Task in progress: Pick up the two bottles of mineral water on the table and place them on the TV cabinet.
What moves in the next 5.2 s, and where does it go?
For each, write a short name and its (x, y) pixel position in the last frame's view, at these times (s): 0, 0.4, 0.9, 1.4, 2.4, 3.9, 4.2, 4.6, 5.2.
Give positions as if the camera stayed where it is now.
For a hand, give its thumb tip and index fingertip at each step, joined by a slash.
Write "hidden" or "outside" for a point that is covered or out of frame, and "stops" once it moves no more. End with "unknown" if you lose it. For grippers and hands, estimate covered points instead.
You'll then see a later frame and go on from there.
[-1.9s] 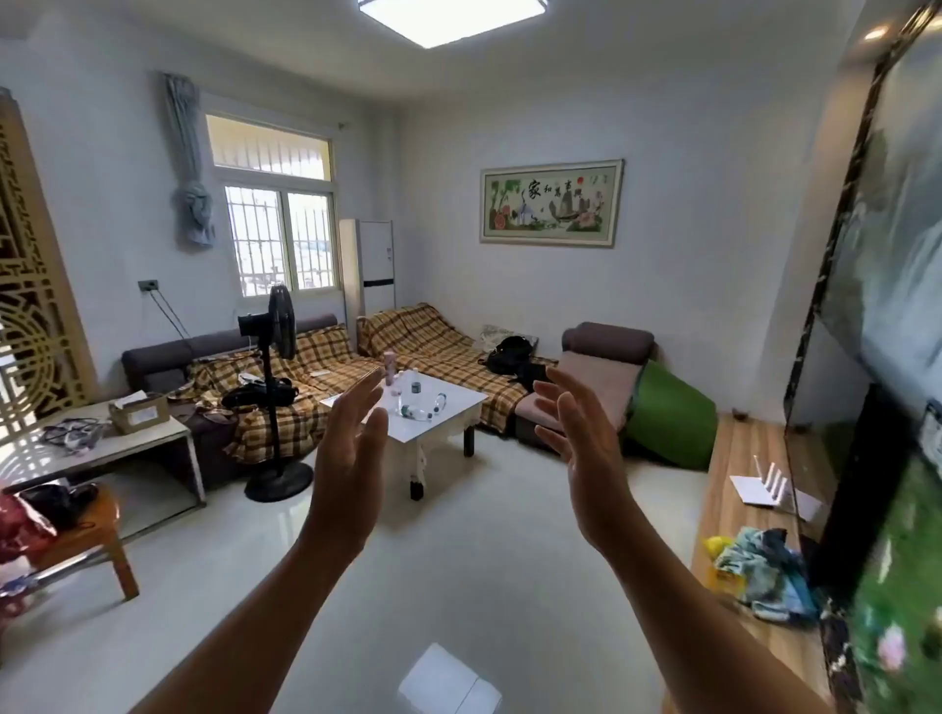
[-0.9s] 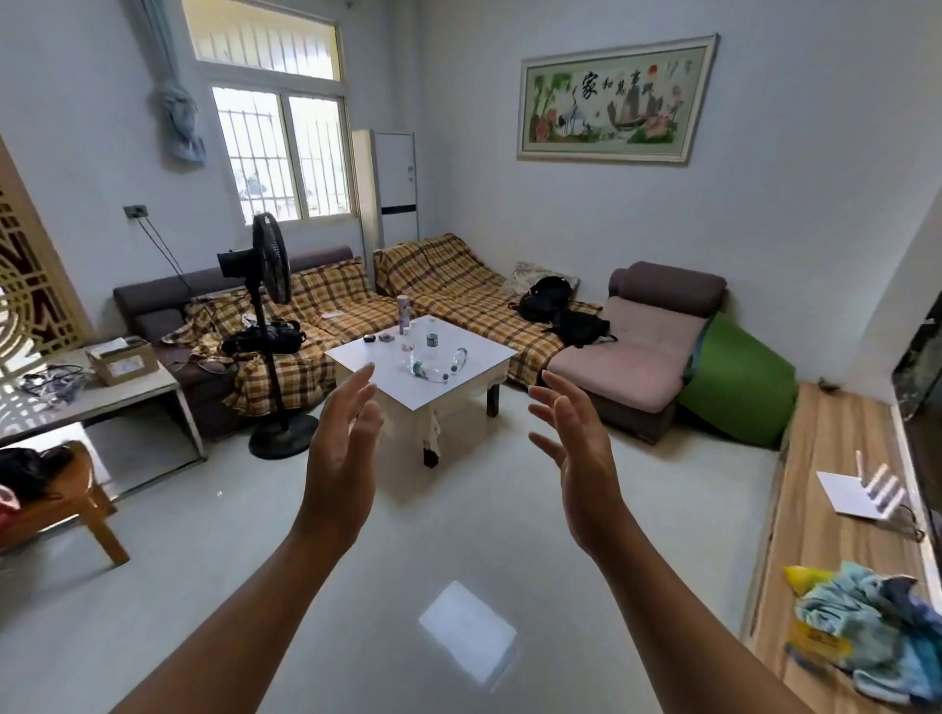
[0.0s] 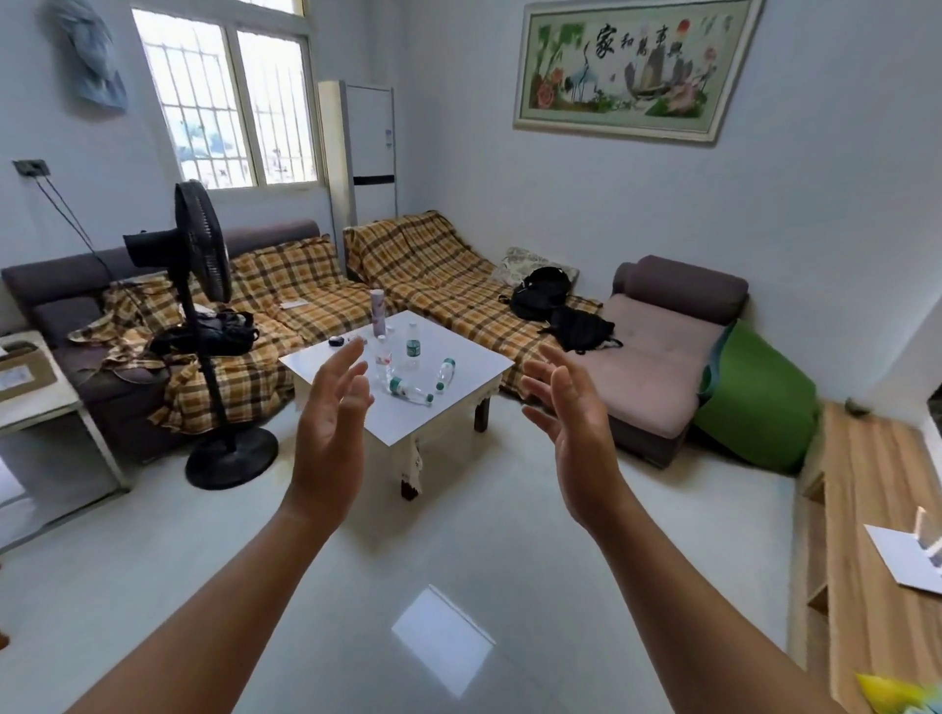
green-capped water bottle: (411, 393) (411, 393) (411, 393) (411, 393) (411, 393) (404, 391) (403, 391) (405, 367) (431, 318)
green-capped water bottle: (445, 375) (445, 375) (445, 375) (445, 375) (445, 375) (444, 372) (443, 370) (449, 362) (465, 323)
left hand: (359, 372)/(361, 335) (358, 322)/(364, 298) (407, 269)/(404, 259) (414, 249)/(411, 242) (407, 255)/(398, 247) (435, 399)/(430, 397) (429, 400)/(425, 400) (414, 364)/(413, 367) (432, 306)/(427, 305)
right hand: (551, 364)/(535, 342) (492, 306)/(481, 299) (484, 254)/(477, 254) (477, 244)/(472, 245) (451, 245)/(449, 251) (436, 385)/(433, 384) (437, 380)/(437, 381) (448, 349)/(449, 349) (464, 305)/(473, 305)

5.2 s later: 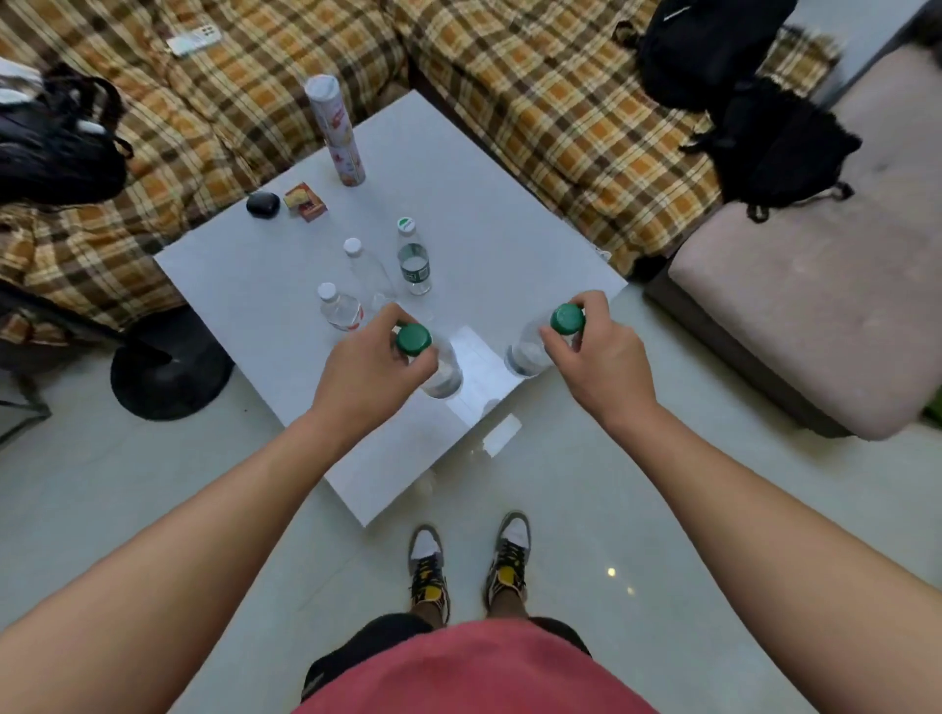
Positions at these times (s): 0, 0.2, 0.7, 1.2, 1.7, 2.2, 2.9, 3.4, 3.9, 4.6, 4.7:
green-capped water bottle: (433, 365) (451, 329) (536, 312) (842, 565) hidden hidden hidden hidden hidden outside outside
green-capped water bottle: (537, 345) (573, 339) (701, 391) outside outside hidden hidden hidden hidden outside outside
left hand: (432, 348)/(416, 343) (459, 288)/(436, 284) (599, 249)/(559, 231) outside/(941, 471) unknown
right hand: (545, 325)/(573, 316) (591, 298)/(620, 295) (745, 329)/(807, 330) outside unknown

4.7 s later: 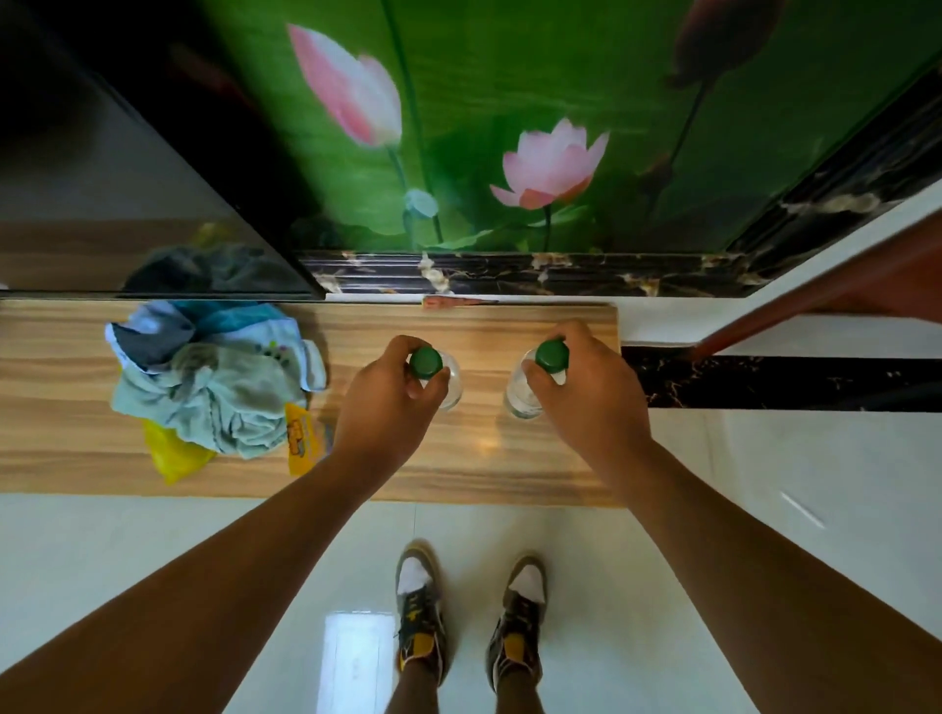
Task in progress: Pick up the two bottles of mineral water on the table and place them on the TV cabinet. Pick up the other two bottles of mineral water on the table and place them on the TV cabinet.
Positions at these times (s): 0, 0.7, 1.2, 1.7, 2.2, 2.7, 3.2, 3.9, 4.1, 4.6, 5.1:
green-capped water bottle: (440, 380) (454, 359) (454, 359) (451, 366) (451, 366) (451, 366) (451, 366) hidden hidden hidden hidden
green-capped water bottle: (530, 383) (510, 351) (508, 349) (510, 357) (510, 357) (510, 357) (510, 357) hidden hidden hidden hidden
left hand: (441, 367)/(428, 351) (458, 353)/(448, 344) (458, 356)/(445, 329) (430, 327)/(419, 297) (261, 289)/(282, 186) unknown
right hand: (525, 358)/(547, 344) (508, 339)/(522, 325) (504, 342)/(522, 326) (528, 317)/(537, 282) (633, 317)/(675, 170) unknown

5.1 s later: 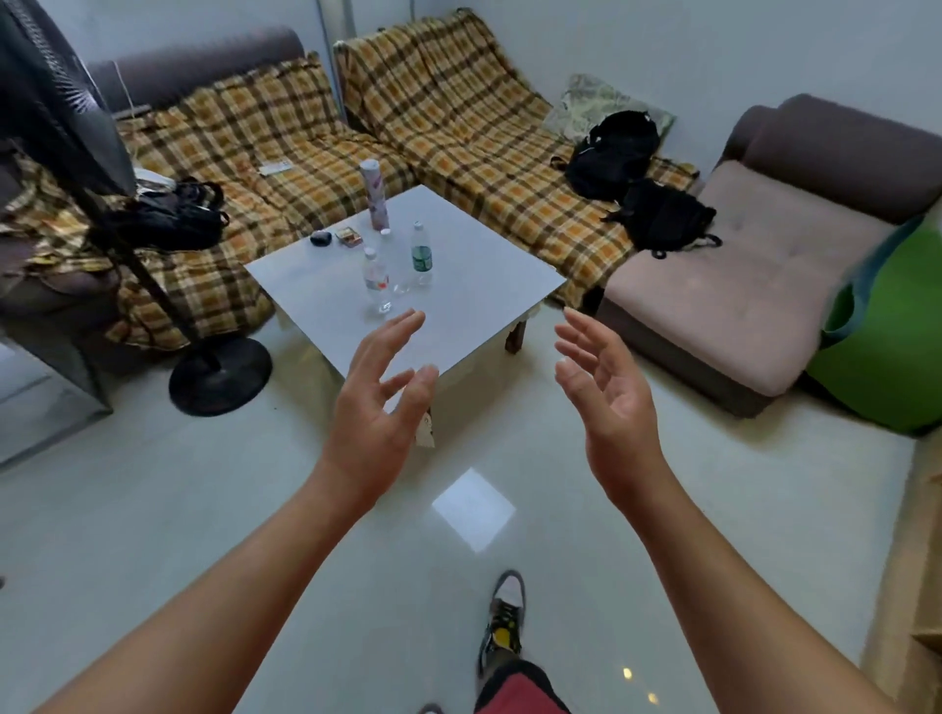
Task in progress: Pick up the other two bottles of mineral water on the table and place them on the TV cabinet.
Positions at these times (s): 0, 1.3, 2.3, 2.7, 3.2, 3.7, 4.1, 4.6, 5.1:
white-capped bottle with red label: (377, 281) (377, 281) (377, 281) (380, 280) (373, 268) (384, 216) (419, 203) (534, 241) (670, 417)
clear unlabelled white-capped bottle: (393, 262) (393, 262) (393, 262) (389, 266) (402, 244) (438, 217) (481, 218) (596, 287) (724, 537)
left hand: (429, 365)/(426, 312) (347, 161)/(335, 139) (373, 239)/(363, 230) (376, 258)/(371, 255) (369, 241)/(361, 239) (386, 190)/(377, 182) (425, 172)/(419, 162) (543, 209)/(543, 198) (709, 391)/(716, 374)
right hand: (560, 363)/(563, 312) (407, 132)/(408, 118) (386, 224)/(387, 215) (390, 245)/(387, 240) (398, 217)/(401, 217) (430, 185)/(438, 185) (475, 182)/(484, 182) (600, 248)/(612, 252) (757, 503)/(773, 522)

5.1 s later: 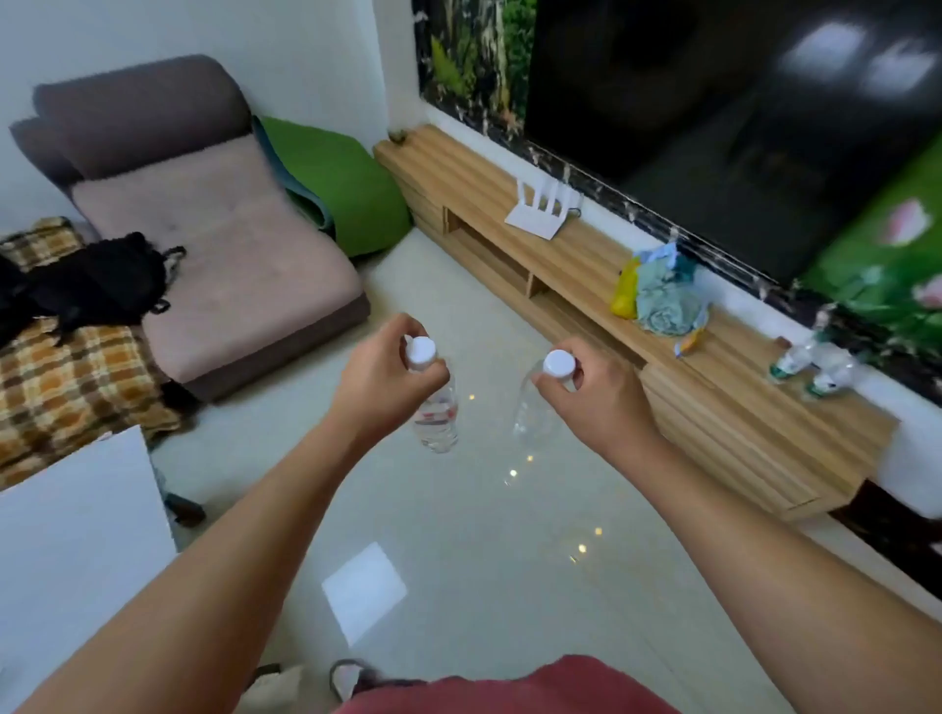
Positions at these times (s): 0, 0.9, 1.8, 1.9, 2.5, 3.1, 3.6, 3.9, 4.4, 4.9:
white-capped bottle with red label: (433, 402) (752, 308) (877, 294) (886, 291) (833, 325) (800, 360) (796, 368) stops
clear unlabelled white-capped bottle: (542, 403) (807, 357) (940, 345) outside (891, 373) (842, 400) (829, 404) stops
left hand: (438, 365)/(424, 352) (792, 279)/(779, 265) (918, 274)/(910, 259) (922, 274)/(917, 259) (862, 314)/(855, 303) (822, 352)/(816, 341) (817, 361)/(810, 351) (815, 363)/(814, 351) (846, 339)/(841, 327) outside
right hand: (540, 374)/(556, 370) (844, 313)/(862, 314) outside outside (926, 338)/(936, 339) (866, 374)/(876, 373) (854, 379)/(861, 376) (857, 380)/(864, 372) (884, 363)/(896, 355) outside

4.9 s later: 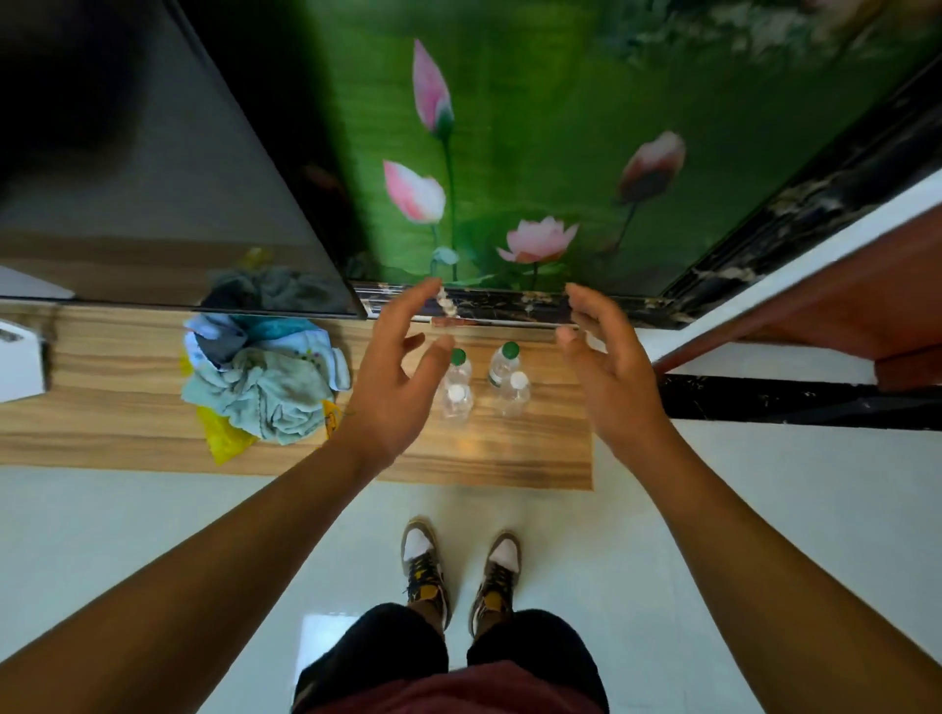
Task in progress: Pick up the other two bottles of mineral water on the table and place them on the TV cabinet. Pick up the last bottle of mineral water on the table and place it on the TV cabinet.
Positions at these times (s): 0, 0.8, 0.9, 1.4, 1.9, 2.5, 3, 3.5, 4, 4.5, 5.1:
left hand: (441, 338)/(441, 284) (236, 378)/(179, 228) (165, 414)/(72, 271) unknown
right hand: (559, 332)/(565, 289) (544, 274)/(548, 148) (456, 289)/(454, 148) outside unknown

